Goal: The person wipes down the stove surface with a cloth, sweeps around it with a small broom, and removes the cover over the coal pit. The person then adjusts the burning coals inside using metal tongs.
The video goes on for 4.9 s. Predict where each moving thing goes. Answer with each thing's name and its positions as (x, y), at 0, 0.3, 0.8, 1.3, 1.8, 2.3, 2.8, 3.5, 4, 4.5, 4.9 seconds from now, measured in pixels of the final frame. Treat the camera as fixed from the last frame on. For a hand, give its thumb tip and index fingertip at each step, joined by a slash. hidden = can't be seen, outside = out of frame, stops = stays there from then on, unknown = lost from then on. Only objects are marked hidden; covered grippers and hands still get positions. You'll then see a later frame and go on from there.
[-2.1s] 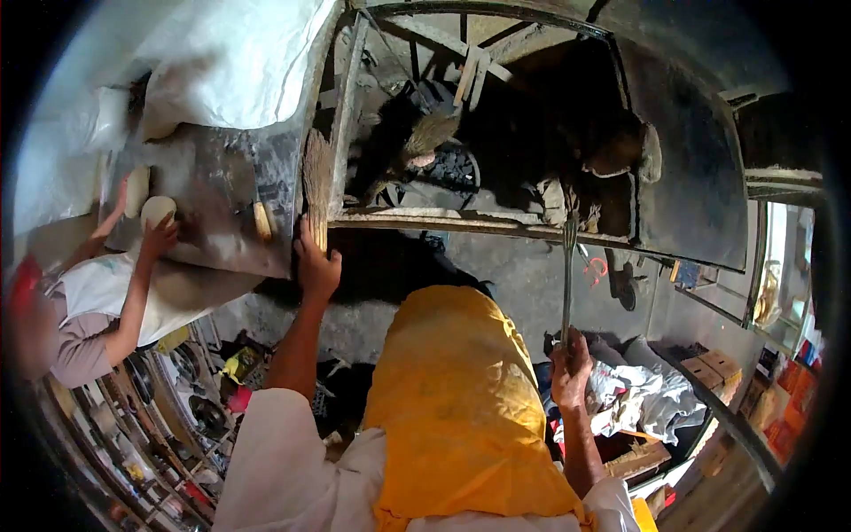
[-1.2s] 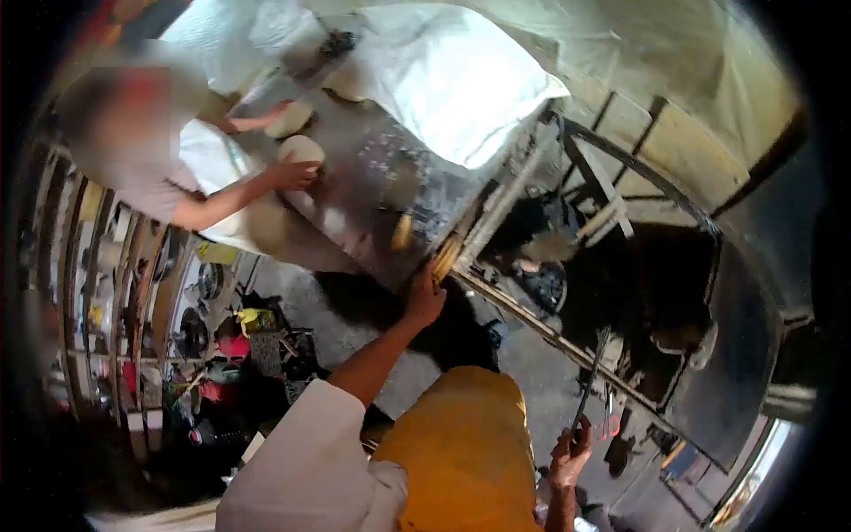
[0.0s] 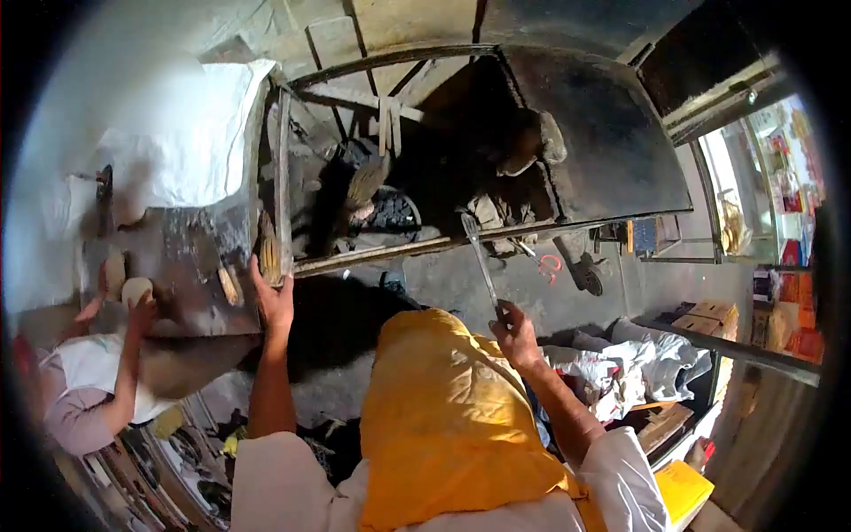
metal tongs: (484, 269) (483, 246) (402, 127) (329, 105) (353, 93) (432, 77) (455, 76) (486, 75) (495, 81) (491, 72) (449, 113)
left hand: (288, 273)/(253, 255) (268, 279)/(237, 274) (366, 164)/(377, 167) (318, 87)/(323, 90) (348, 83)/(352, 87) (425, 68)/(429, 70) (446, 66)/(449, 68) (483, 65)/(486, 68) (497, 64)/(497, 74) (496, 51)/(496, 62) (442, 109)/(442, 119)
right hand: (494, 325)/(498, 304) (498, 308)/(499, 296) (427, 172)/(420, 176) (334, 101)/(331, 112) (363, 94)/(360, 101) (444, 83)/(437, 89) (473, 81)/(467, 88) (497, 84)/(492, 90) (500, 91)/(495, 94) (491, 98)/(491, 97) (470, 140)/(468, 141)

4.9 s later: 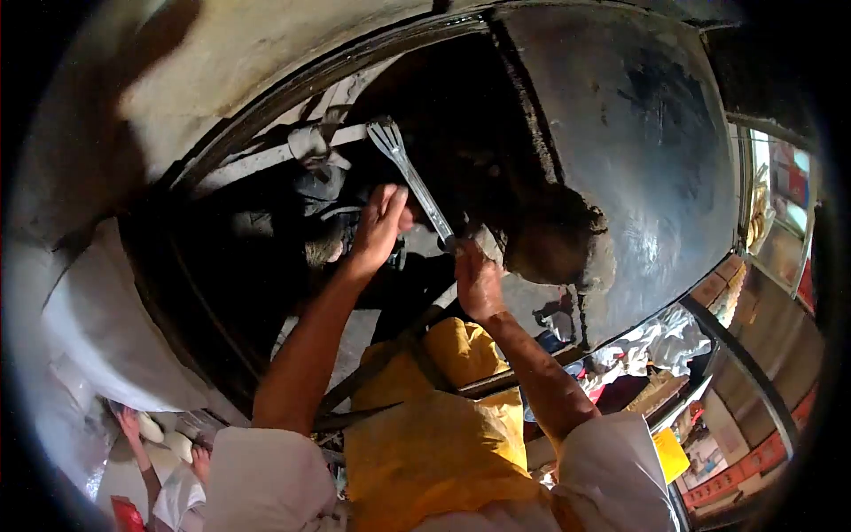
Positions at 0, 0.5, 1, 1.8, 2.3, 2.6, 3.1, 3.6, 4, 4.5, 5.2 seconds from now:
metal tongs: (416, 186) (442, 196) (464, 205) (479, 223) (480, 247) (422, 288) (499, 306) (535, 290) (493, 288) (476, 282) (518, 285)
brown cloth rag: hidden hidden hidden hidden (447, 152) (410, 211) (353, 238) (439, 285) (222, 275) (224, 214) (335, 92)
left hand: (402, 191)/(406, 203) (366, 286)/(371, 285) (356, 291)/(361, 289) (457, 132)/(451, 133) (425, 163)/(424, 166) (422, 242)/(431, 234) (351, 263)/(351, 250) (394, 304)/(410, 285) (163, 302)/(174, 286) (188, 197)/(187, 201) (385, 65)/(381, 66)
right hand: (462, 254)/(459, 249) (468, 163)/(461, 167) (464, 238)/(456, 240) (482, 266)/(474, 274) (485, 302)/(481, 297) (453, 356)/(450, 338) (514, 381)/(511, 373) (527, 375)/(523, 372) (505, 377)/(496, 377) (484, 379)/(482, 376) (525, 368)/(520, 371)

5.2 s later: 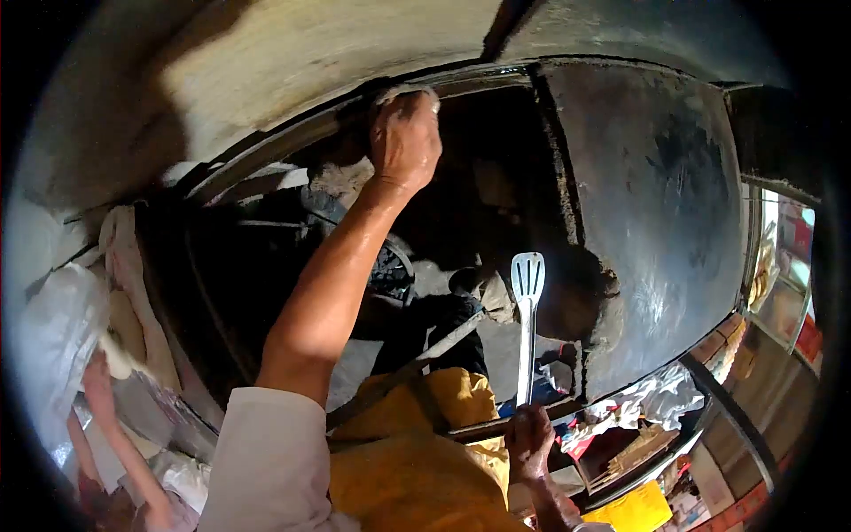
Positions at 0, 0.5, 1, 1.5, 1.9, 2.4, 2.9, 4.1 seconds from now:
metal tongs: (527, 335) (550, 339) (559, 370) (491, 388) (406, 382) (420, 365) (414, 369) (501, 346)
brown cloth rag: (379, 126) (520, 101) (487, 247) (399, 338) (373, 349) (375, 283) (280, 324) (385, 112)
left hand: (431, 108)/(427, 108) (550, 75)/(533, 69) (490, 222)/(499, 238) (354, 309)/(384, 289) (282, 379)/(325, 359) (247, 359)/(281, 323) (238, 309)/(252, 295) (436, 118)/(435, 110)
right hand: (525, 415)/(520, 417) (542, 417)/(539, 424) (538, 446)/(536, 451) (504, 448)/(498, 449) (437, 426)/(429, 430) (453, 426)/(453, 411) (467, 436)/(458, 420) (514, 425)/(512, 414)

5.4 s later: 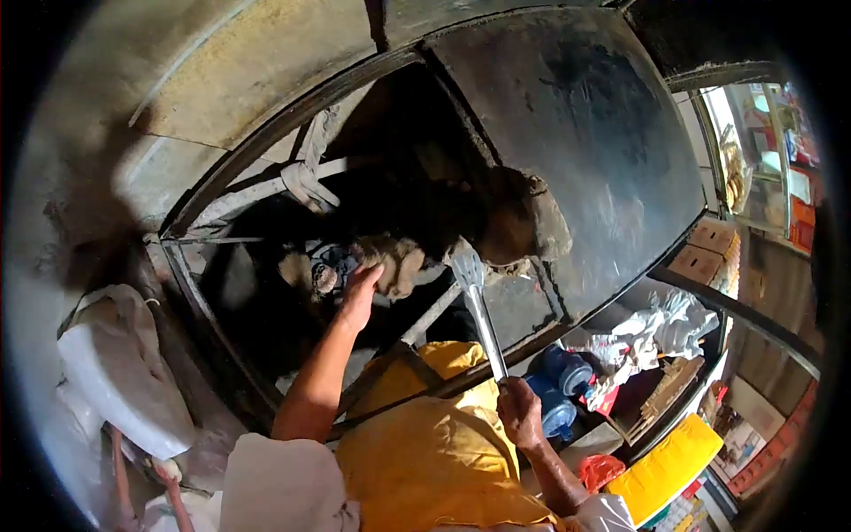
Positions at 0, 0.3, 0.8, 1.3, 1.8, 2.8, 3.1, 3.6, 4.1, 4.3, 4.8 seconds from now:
metal tongs: (483, 319) (489, 327) (525, 356) (591, 341) (627, 340) (595, 360) (587, 358) (492, 358) (505, 385) (562, 383) (643, 383)
brown cloth rag: (390, 263) (389, 283) (431, 217) (445, 248) (582, 367) (614, 268) (614, 268) (374, 403) (344, 423) (442, 421) (549, 449)
dark metal stove cover plate: (578, 146) (578, 146) (578, 146) (578, 146) (578, 146) (577, 141) (549, 178) (406, 242) (347, 270) stops
left hand: (380, 268)/(383, 265) (383, 282)/(385, 275) (418, 229)/(418, 219) (442, 253)/(441, 244) (581, 433)/(599, 370) (573, 232)/(564, 229) (508, 275)/(500, 272) (350, 407)/(323, 378) (329, 412)/(303, 398) (429, 417)/(416, 406) (518, 454)/(518, 418)
right hand: (505, 392)/(501, 389) (510, 401)/(503, 400) (527, 428)/(525, 423) (583, 404)/(580, 406) (598, 405)/(595, 407) (567, 416)/(566, 418) (554, 422)/(555, 425) (501, 430)/(504, 425) (522, 443)/(525, 438) (562, 434)/(563, 431) (622, 427)/(621, 429)

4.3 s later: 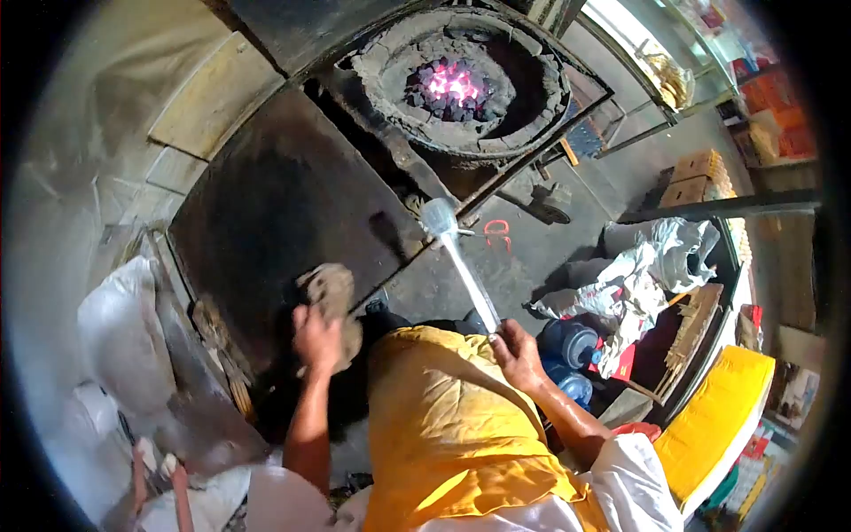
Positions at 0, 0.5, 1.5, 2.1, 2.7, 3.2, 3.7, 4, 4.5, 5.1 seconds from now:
metal tongs: (464, 270) (576, 253) (499, 126) (518, 88) (559, 83) (593, 97) (618, 118) (630, 110) (606, 149) (585, 140)
brown cloth rag: (328, 306) (411, 301) (282, 54) (326, 62) (384, 19) (433, 7) outside outside (578, 68) (569, 236)
left hand: (333, 320)/(320, 309) (360, 294)/(379, 276) (273, 65)/(261, 51) (324, 68)/(314, 75) (384, 26)/(376, 32) (432, 3)/(426, 6) outside outside (556, 23)/(581, 26) (563, 221)/(560, 207)
right hand: (491, 339)/(495, 338) (580, 322)/(581, 327) (533, 176)/(539, 179) (547, 116)/(552, 125) (584, 107)/(588, 117) (609, 121)/(609, 123) (630, 143)/(631, 146) (641, 143)/(643, 146) (612, 174)/(602, 184) (613, 240)/(599, 221)

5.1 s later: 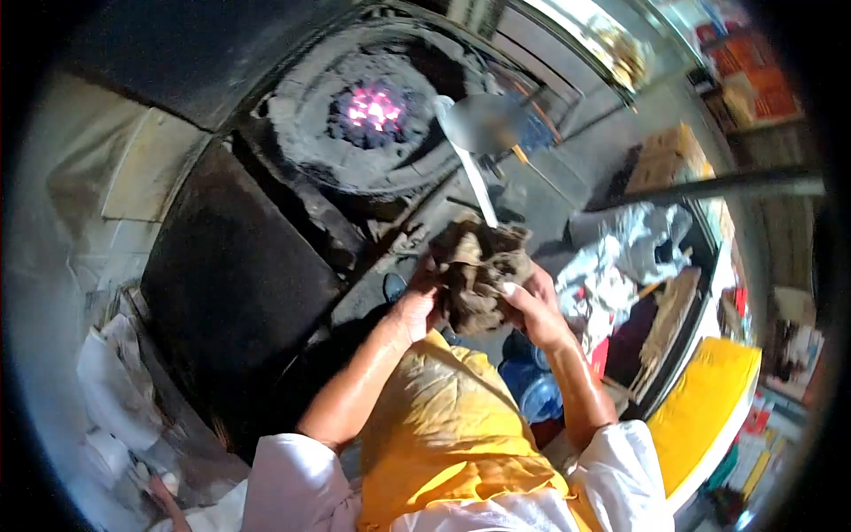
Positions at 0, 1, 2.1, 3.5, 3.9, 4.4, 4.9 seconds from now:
metal tongs: (472, 173) (537, 307) (458, 251) (285, 101) (353, 166) (388, 174) (255, 117)
brown cloth rag: (477, 273) (427, 337) (270, 262) (204, 173) (190, 247) (258, 245) hidden
left hand: (453, 268)/(460, 246) (395, 333)/(415, 319) (218, 247)/(229, 227) (193, 185)/(179, 189) (127, 267)/(132, 263) (257, 279)/(231, 272) (306, 278)/(300, 266)
right hand: (506, 289)/(499, 262) (540, 382)/(539, 354) (483, 322)/(479, 308) (337, 115)/(330, 107) (416, 182)/(405, 174) (458, 189)/(445, 182) (282, 117)/(279, 113)

